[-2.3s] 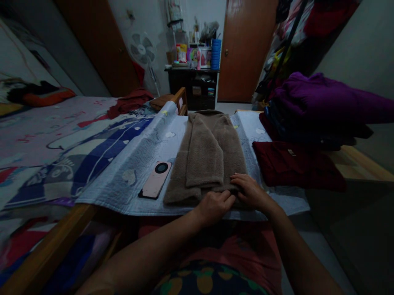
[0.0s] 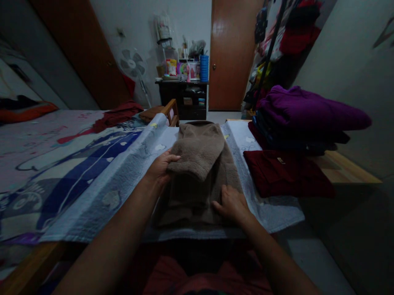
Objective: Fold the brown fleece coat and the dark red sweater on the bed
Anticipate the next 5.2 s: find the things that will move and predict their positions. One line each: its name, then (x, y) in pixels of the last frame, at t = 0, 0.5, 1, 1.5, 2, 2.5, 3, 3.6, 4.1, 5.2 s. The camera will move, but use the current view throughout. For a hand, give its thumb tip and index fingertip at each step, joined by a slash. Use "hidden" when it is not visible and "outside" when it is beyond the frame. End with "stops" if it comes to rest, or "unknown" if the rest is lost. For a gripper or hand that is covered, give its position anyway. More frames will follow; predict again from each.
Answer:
left hand: (182, 159)/(185, 145) (169, 152)/(174, 138) (173, 167)/(173, 148) (204, 182)/(211, 180) (194, 192)/(204, 186) (207, 209)/(215, 199) (206, 210)/(211, 206) (205, 209)/(215, 196) (196, 201)/(211, 184) (207, 209)/(212, 193)
right hand: (215, 201)/(222, 193) (226, 192)/(224, 190) (217, 200)/(216, 196) (212, 201)/(214, 200) (212, 197)/(210, 195) (222, 203)/(211, 191) (217, 187)/(219, 174) (219, 173)/(216, 170) (212, 175)/(213, 166) (213, 188)/(212, 176)

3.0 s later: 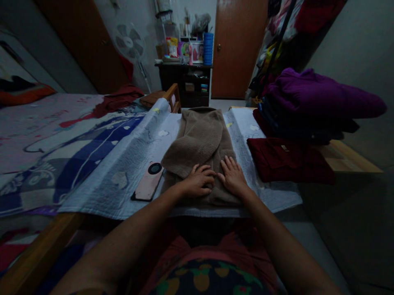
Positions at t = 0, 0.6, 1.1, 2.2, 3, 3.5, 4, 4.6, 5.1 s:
left hand: (209, 192)/(214, 189) (208, 191)/(218, 180) (200, 184)/(214, 169) (210, 191)/(216, 177) (218, 158)/(217, 156) (210, 152)/(212, 145) (214, 158)/(211, 144) (214, 155)/(215, 149) (217, 162)/(218, 151)
right hand: (220, 172)/(222, 160) (223, 159)/(220, 157) (215, 161)/(216, 152) (216, 173)/(215, 162) (226, 162)/(221, 164) (213, 155)/(213, 149) (214, 158)/(211, 151) (219, 153)/(215, 148) (218, 141)/(217, 133)

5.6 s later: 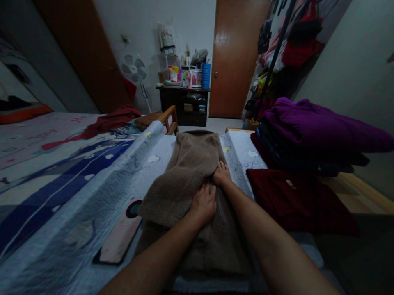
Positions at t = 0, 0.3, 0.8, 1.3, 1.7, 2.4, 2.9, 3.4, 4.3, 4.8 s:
left hand: (214, 199)/(215, 186) (213, 200)/(215, 187) (213, 199)/(213, 186) (212, 198)/(212, 184) (212, 200)/(213, 184) (212, 242)/(216, 218) (218, 261)/(217, 224) (212, 263)/(218, 223) (163, 225)/(184, 203) (170, 205)/(177, 191)
right hand: (212, 173)/(213, 163) (212, 172)/(214, 163) (215, 171)/(209, 167) (214, 183)/(212, 177) (215, 183)/(211, 179) (217, 209)/(211, 196) (214, 212)/(209, 199) (215, 213)/(210, 200) (215, 185)/(212, 179) (212, 187)/(210, 182)

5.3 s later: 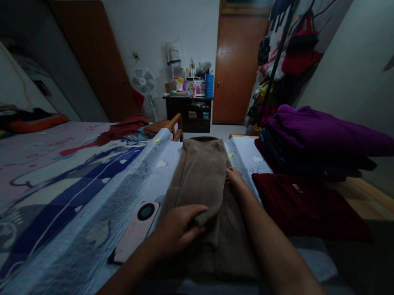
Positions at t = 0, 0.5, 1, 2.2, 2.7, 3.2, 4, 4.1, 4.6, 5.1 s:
left hand: (201, 229)/(208, 210) (191, 213)/(184, 201) (184, 201)/(178, 205) (175, 166)/(174, 166) (186, 170)/(181, 166) (194, 170)/(200, 163) (204, 189)/(207, 189) (202, 181)/(204, 182) (180, 177)/(177, 174) (180, 166)/(184, 159)
right hand: (224, 171)/(222, 170) (228, 163)/(225, 162) (229, 161)/(223, 160) (223, 164)/(220, 158) (219, 166)/(216, 161) (215, 168)/(217, 163) (219, 167)/(215, 167) (219, 165)/(216, 166) (221, 165)/(216, 162) (215, 165)/(213, 163)

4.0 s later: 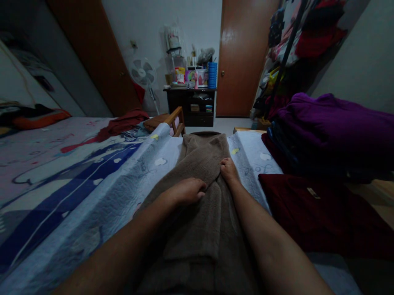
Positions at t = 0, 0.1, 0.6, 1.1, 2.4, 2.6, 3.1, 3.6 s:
brown fleece coat: (201, 203) (200, 201) (201, 201) (202, 200) (199, 197) (198, 194) (199, 191) (199, 188)
left hand: (203, 192)/(207, 192) (202, 184)/(204, 185) (178, 178)/(175, 174) (175, 168)/(182, 159) unknown
right hand: (222, 165)/(217, 165) (222, 164)/(218, 165) (223, 163)/(219, 160) (217, 163)/(215, 161) (213, 160)/(213, 155) (214, 153)/(211, 151) (206, 152)/(206, 150) (208, 151)/(209, 146)

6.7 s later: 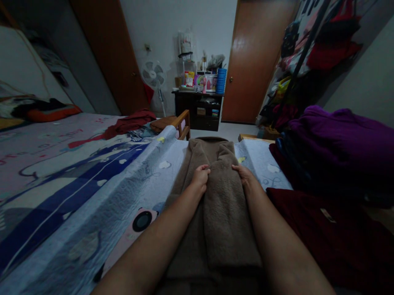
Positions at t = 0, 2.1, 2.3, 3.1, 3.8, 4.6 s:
brown fleece coat: (212, 205) (208, 199) (208, 201) (209, 212) stops
left hand: (212, 172)/(210, 167) (226, 192)/(222, 175) (225, 192)/(222, 176) (217, 234)/(210, 201) (208, 233)/(213, 216) (222, 192)/(224, 179)
right hand: (230, 166)/(227, 164) (222, 151)/(222, 149) (223, 153)/(223, 148) (223, 191)/(224, 181) (214, 225)/(215, 206) (214, 248)/(212, 222)

